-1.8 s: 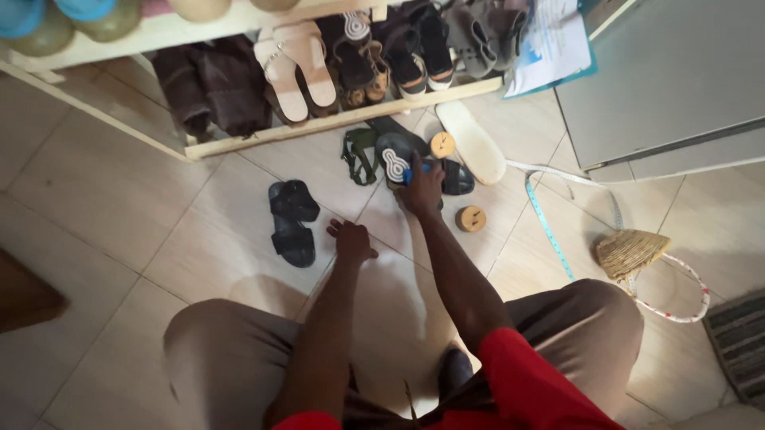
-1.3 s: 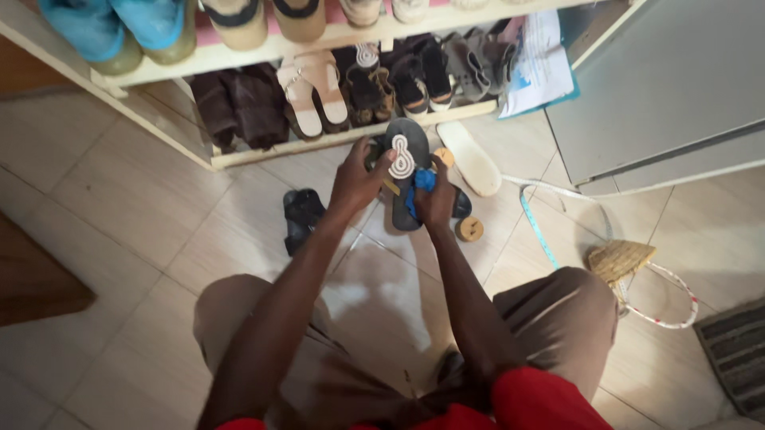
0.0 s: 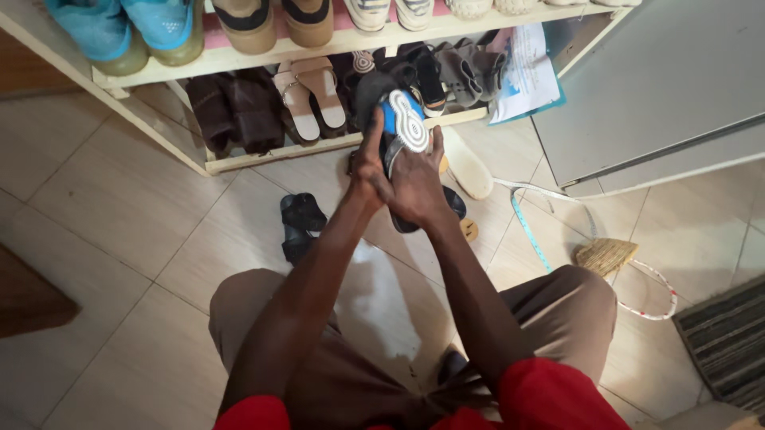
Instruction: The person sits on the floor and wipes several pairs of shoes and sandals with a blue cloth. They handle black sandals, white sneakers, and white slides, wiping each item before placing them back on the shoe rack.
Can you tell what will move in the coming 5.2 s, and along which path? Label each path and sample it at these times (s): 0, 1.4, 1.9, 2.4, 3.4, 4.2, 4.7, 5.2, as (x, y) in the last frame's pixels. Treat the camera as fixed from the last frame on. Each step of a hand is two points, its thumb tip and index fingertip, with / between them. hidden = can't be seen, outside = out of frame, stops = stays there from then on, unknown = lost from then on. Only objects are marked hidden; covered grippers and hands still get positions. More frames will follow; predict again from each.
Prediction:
black flip-flop with white beaded ornament: hidden hidden (283, 212) hidden (288, 371) (352, 316) (317, 190) (304, 145)
blue cloth: (397, 113) (389, 175) (381, 177) (405, 121) (426, 45) (401, 249) (398, 219) (374, 224)
left hand: (378, 135)/(394, 110) (328, 97)/(394, 88) (317, 92)/(385, 77) (358, 97)/(414, 91) (406, 114)/(412, 131) (361, 90)/(386, 94) (326, 87)/(339, 80) (285, 75)/(311, 79)
right hand: (367, 173)/(393, 155) (361, 247)/(390, 195) (355, 236)/(381, 185) (382, 170)/(404, 130) (435, 46)/(427, 67) (409, 218)/(404, 193) (395, 222)/(402, 209) (391, 214)/(388, 223)

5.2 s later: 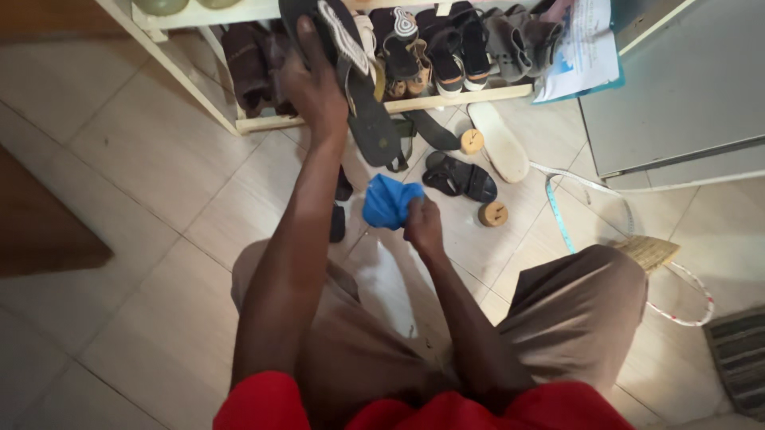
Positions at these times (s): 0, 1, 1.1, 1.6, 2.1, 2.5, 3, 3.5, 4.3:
black flip-flop with white beaded ornament: (350, 79) (439, 26) (436, 15) (408, 4) (416, 4) (416, 4) (406, 31) (420, 44) (420, 44)
blue cloth: (391, 202) (442, 127) (435, 109) (402, 84) (389, 94) (375, 98) (404, 85) (397, 115) (408, 174)
black strapped sandal: (341, 205) (341, 205) (341, 205) (341, 205) (341, 205) (341, 205) (341, 205) (341, 205) (377, 129)
left hand: (311, 34)/(337, 42) (354, 23)/(358, 35) (367, 39)/(360, 33) (375, 45)/(360, 35) (371, 35)/(364, 39) (371, 33)/(367, 37) (371, 39)/(364, 43) (368, 36)/(363, 41) (368, 53)/(350, 41)
right hand: (410, 192)/(406, 202) (455, 112)/(451, 111) (450, 94)/(459, 79) (412, 64)/(418, 50) (403, 77)/(408, 85) (390, 72)/(397, 87) (419, 68)/(414, 81) (407, 98)/(404, 107) (420, 152)/(410, 153)

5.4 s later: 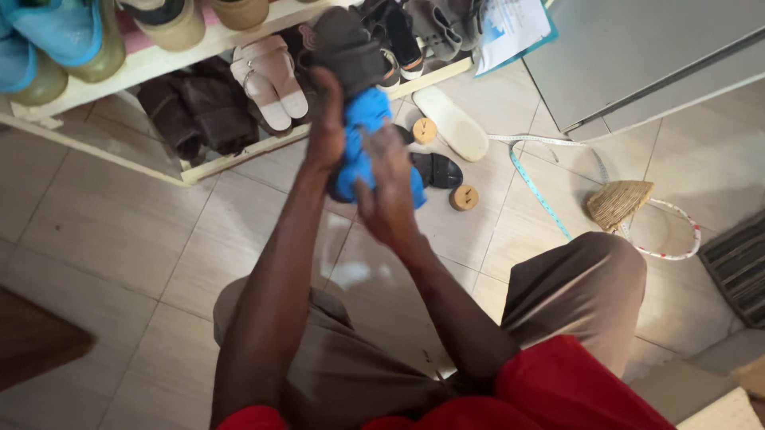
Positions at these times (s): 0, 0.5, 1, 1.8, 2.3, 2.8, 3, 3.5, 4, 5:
blue cloth: (368, 146) (377, 134) (376, 146) (384, 176) (420, 166) (389, 55) (404, 50) (412, 153) (403, 138) (412, 223)
black strapped sandal: (354, 100) (376, 105) (375, 116) (379, 134) (338, 119) (386, 188) (395, 151) (344, 115) (391, 113) (389, 123)
left hand: (316, 79)/(355, 56) (353, 87)/(377, 69) (357, 96)/(366, 67) (351, 90)/(372, 78) (287, 78)/(357, 80) (380, 99)/(389, 78) (376, 90)/(391, 87) (295, 75)/(363, 74) (363, 78)/(380, 78) (322, 94)/(392, 93)
right hand: (367, 178)/(369, 137) (369, 156)/(388, 107) (366, 165)/(368, 115) (376, 208)/(378, 185) (447, 171)/(419, 164) (377, 81)/(372, 29) (414, 41)/(413, 23) (426, 142)/(420, 126) (416, 140)/(409, 111) (427, 184)/(414, 187)

